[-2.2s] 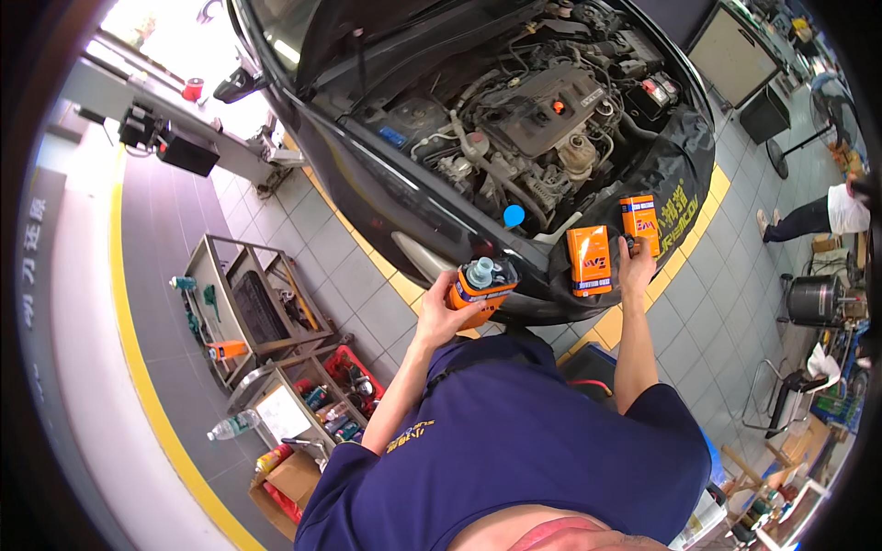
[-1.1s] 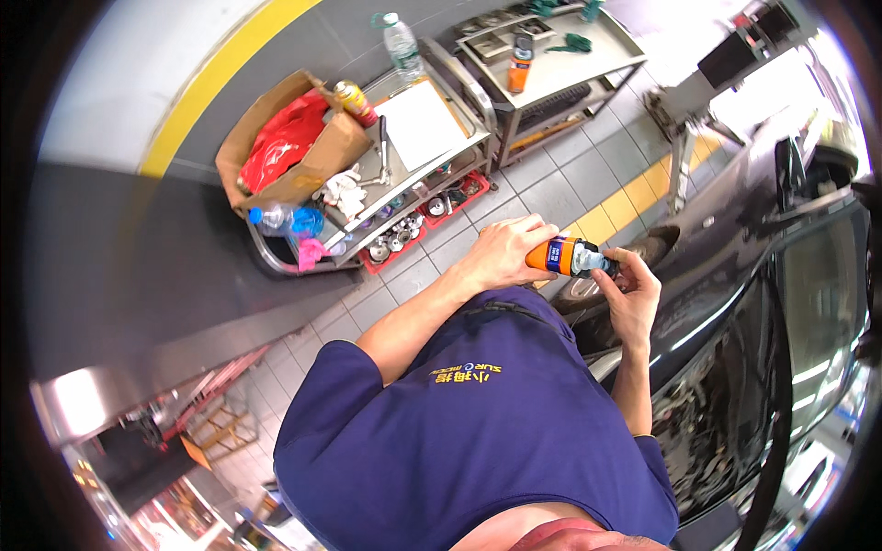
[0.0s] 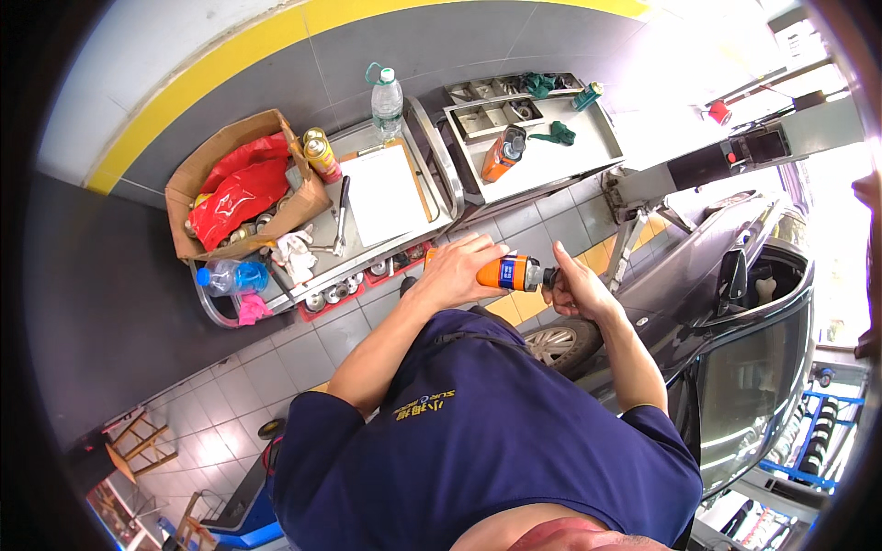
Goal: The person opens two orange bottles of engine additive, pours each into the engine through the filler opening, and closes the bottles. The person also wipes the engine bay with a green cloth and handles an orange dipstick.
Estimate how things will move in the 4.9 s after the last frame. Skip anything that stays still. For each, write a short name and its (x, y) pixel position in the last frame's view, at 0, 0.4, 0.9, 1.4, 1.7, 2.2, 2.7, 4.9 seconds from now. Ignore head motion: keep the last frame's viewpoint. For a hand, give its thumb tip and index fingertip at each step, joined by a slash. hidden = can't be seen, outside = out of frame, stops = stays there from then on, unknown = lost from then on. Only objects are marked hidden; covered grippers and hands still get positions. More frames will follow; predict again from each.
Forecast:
orange additive bottle: (493, 271) (523, 240) (550, 163) (538, 161) stops
black bottle cap: (550, 278) (576, 244) (556, 162) (555, 149) (555, 149) hidden hidden hidden
green cloth: (555, 134) (555, 134) (555, 134) (553, 145) (528, 221) (424, 459) (483, 522) (567, 487)
left hand: (501, 292)/(504, 252) (536, 259)/(537, 222) (547, 180)/(544, 150) (540, 194)/(519, 185) (483, 262)/(465, 265) (425, 479)/(410, 467) (470, 507)/(475, 509) (424, 352)/(423, 352)
right hand: (551, 248)/(546, 291) (577, 231)/(585, 240) (581, 155)/(580, 163) (564, 153)/(566, 153) (518, 220)/(520, 221) (419, 465)/(419, 466) (466, 526)/(472, 527) (577, 478)/(582, 480)

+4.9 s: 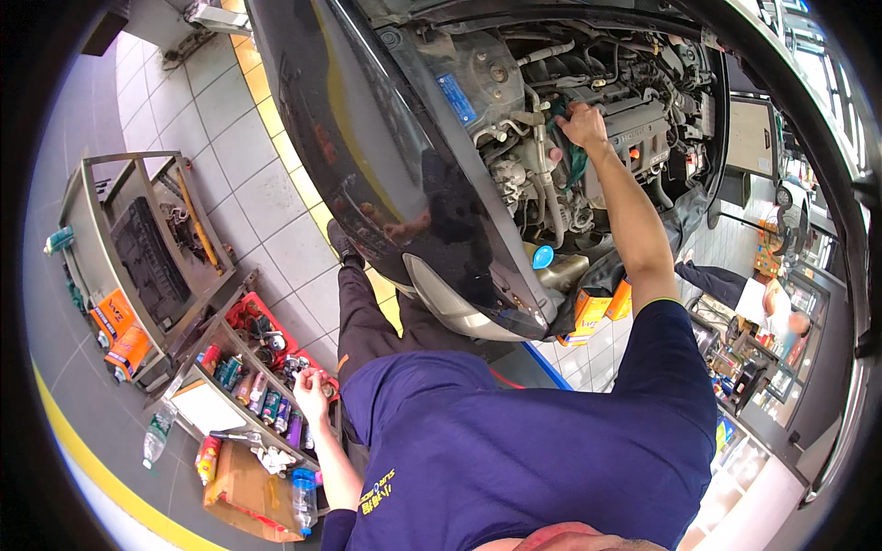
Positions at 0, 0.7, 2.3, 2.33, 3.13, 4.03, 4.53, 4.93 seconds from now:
green cloth: (569, 145) (567, 138) (568, 154) (568, 155) (564, 137) (575, 272) (584, 293) (556, 351)
left hand: (317, 371)/(318, 370) (325, 377)/(326, 378) (330, 379)/(331, 379) (331, 380)/(332, 379) (327, 371)/(327, 371) (297, 345)/(298, 346) (283, 344)/(292, 359) (292, 320)/(291, 321)
right hand: (561, 119)/(569, 110) (575, 119)/(578, 118) (580, 141)/(576, 126) (579, 141)/(577, 125) (577, 135)/(578, 125) (589, 278)/(587, 275) (592, 291)/(590, 287) (567, 357)/(566, 351)

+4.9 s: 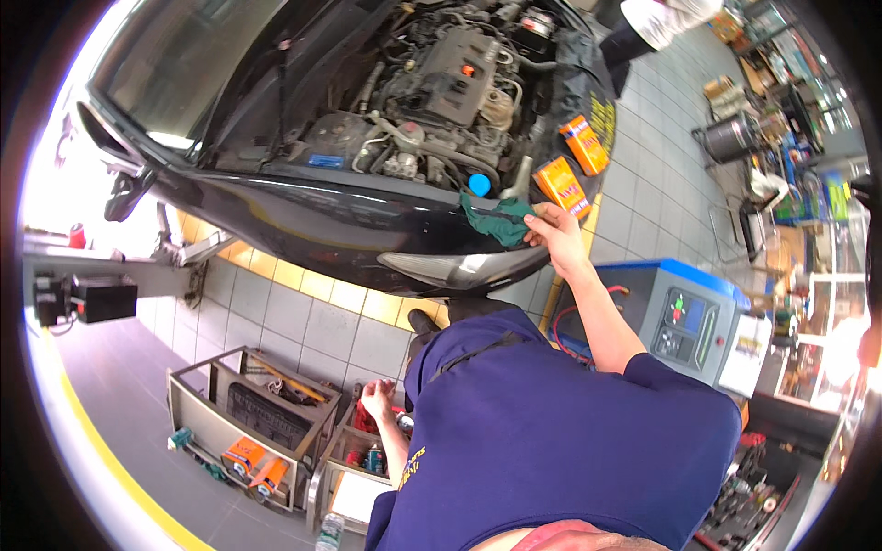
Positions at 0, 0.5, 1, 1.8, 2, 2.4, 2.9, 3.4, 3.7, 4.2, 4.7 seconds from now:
green cloth: (498, 218) (586, 202) (553, 188) (574, 171) stops
orange additive bottle: (562, 189) (562, 189) (562, 189) (580, 217) (590, 233) (595, 237) (549, 303) (488, 350) (494, 332) (515, 314) (516, 315)
black bottle cap with white sticker: hidden hidden hidden (571, 231) (581, 241) (579, 238) (543, 276) (498, 315) (506, 302) (531, 283) (535, 282)
left hand: (377, 379)/(378, 381) (385, 397)/(392, 398) (439, 371)/(442, 373) (465, 321)/(462, 323) (525, 283)/(506, 263) (591, 266)/(576, 209) (549, 322)/(517, 259) (514, 349)/(490, 281) (519, 333)/(485, 279) (526, 311)/(500, 260) (526, 318)/(510, 257)
right hand: (527, 218)/(526, 216) (616, 183)/(617, 183) (562, 175)/(569, 164) (585, 212)/(572, 223) (598, 224)/(583, 240) (603, 217)/(591, 255) (564, 324)/(553, 246) (479, 337)/(469, 276) (483, 322)/(477, 269) (503, 314)/(493, 254) (514, 336)/(498, 275)

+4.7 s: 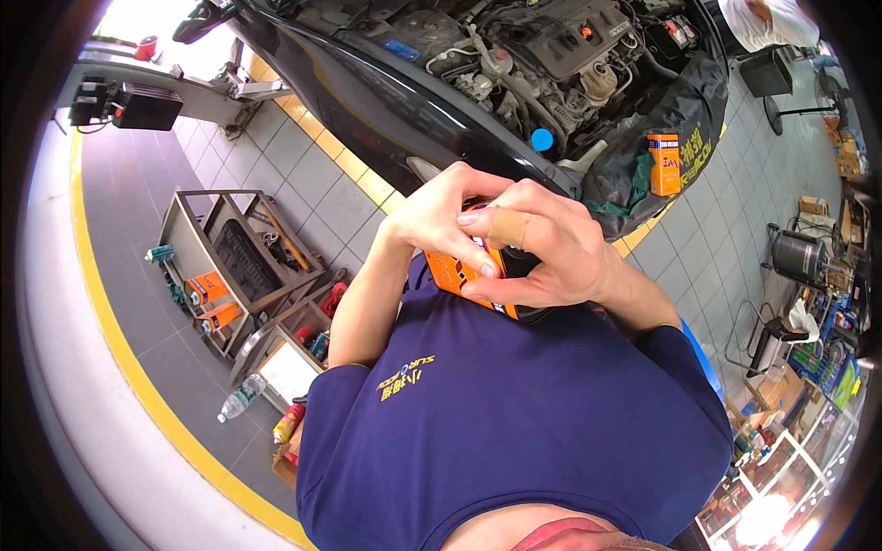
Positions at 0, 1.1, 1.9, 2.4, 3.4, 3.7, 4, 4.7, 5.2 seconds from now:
orange additive bottle: (482, 275) (488, 268) (487, 277) (486, 263) (504, 270) (503, 263) (504, 270) (507, 279) (486, 255)
black bottle cap with white sticker: (513, 251) hidden hidden (525, 229) (561, 260) (556, 254) (560, 267) (576, 276) (561, 232)
left hand: (495, 284)/(519, 216) (498, 271)/(529, 233) (504, 294)/(529, 238) (530, 279)/(491, 224) (527, 305)/(512, 236) (526, 296)/(510, 230) (530, 308)/(513, 238) (521, 315)/(513, 247) (516, 276)/(497, 218)
right hand: (465, 294)/(469, 218) (506, 309)/(487, 274) (509, 284)/(506, 272) (531, 255)/(538, 245) (573, 276)/(580, 273) (566, 272)/(571, 276) (569, 305)/(587, 298) (600, 300)/(614, 291) (570, 263)/(575, 204)

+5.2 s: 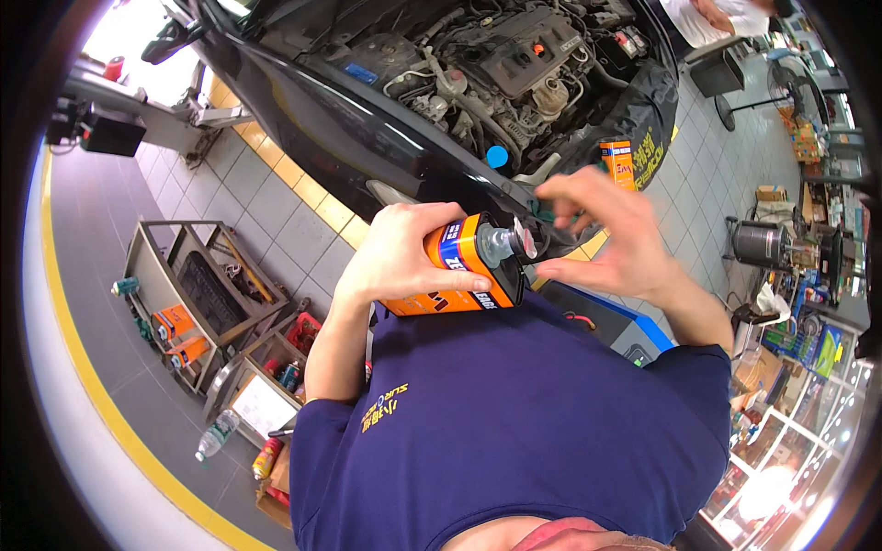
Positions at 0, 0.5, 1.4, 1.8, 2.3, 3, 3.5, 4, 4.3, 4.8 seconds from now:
orange additive bottle: (452, 269) (440, 278) (482, 224) (490, 217) (477, 212) (473, 200) (481, 176) (487, 199) (491, 246) (495, 240)
black bottle cap with white sticker: (524, 240) (520, 266) (557, 203) hidden hidden hidden hidden hidden hidden hidden
left hand: (484, 286)/(461, 232) (456, 289)/(472, 248) (490, 232)/(474, 193) (505, 231)/(480, 189) (492, 217)/(468, 194) (481, 212)/(456, 189) (483, 188)/(462, 169) (501, 230)/(482, 155) (487, 273)/(500, 212) (498, 263)/(485, 223)
right hand: (536, 266)/(537, 209) (522, 285)/(529, 286) (550, 201)/(564, 201) (549, 184)/(556, 173) (490, 208)/(497, 197) (477, 194)/(484, 195) (484, 177)/(488, 177) (492, 200)/(505, 200) (504, 256)/(514, 248) (508, 236)/(518, 231)

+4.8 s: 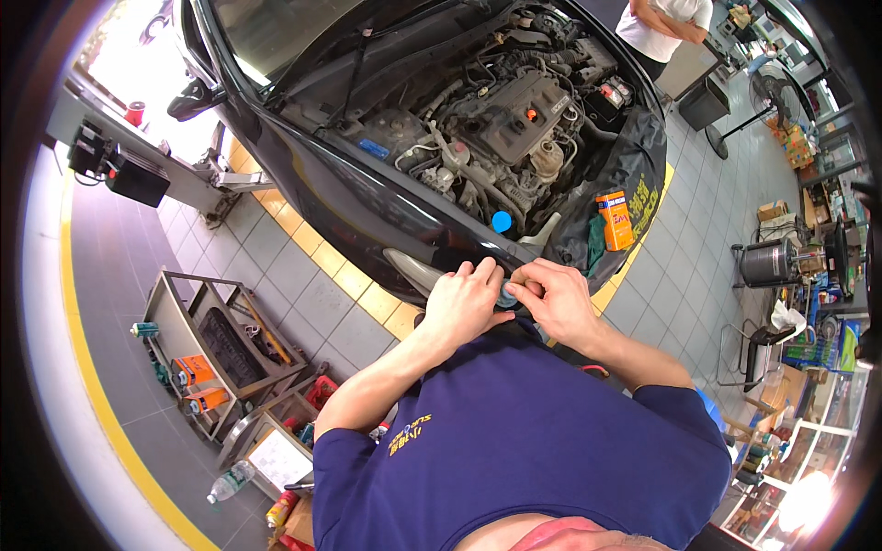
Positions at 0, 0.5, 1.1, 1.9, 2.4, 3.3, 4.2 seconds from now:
orange additive bottle: (502, 296) (502, 306) (497, 308) (491, 300) (497, 289) (479, 226) (514, 225)
left hand: (505, 316)/(491, 281) (510, 322)/(506, 281) (508, 324)/(507, 276) (497, 316)/(495, 275) (502, 304)/(488, 262) (484, 207)/(445, 191) (459, 197)/(486, 212)
right hand: (511, 290)/(520, 285) (513, 307)/(524, 302) (503, 303)/(525, 306) (543, 262)/(557, 268) (562, 254)/(564, 257) (483, 274)/(507, 218) (491, 267)/(505, 215)

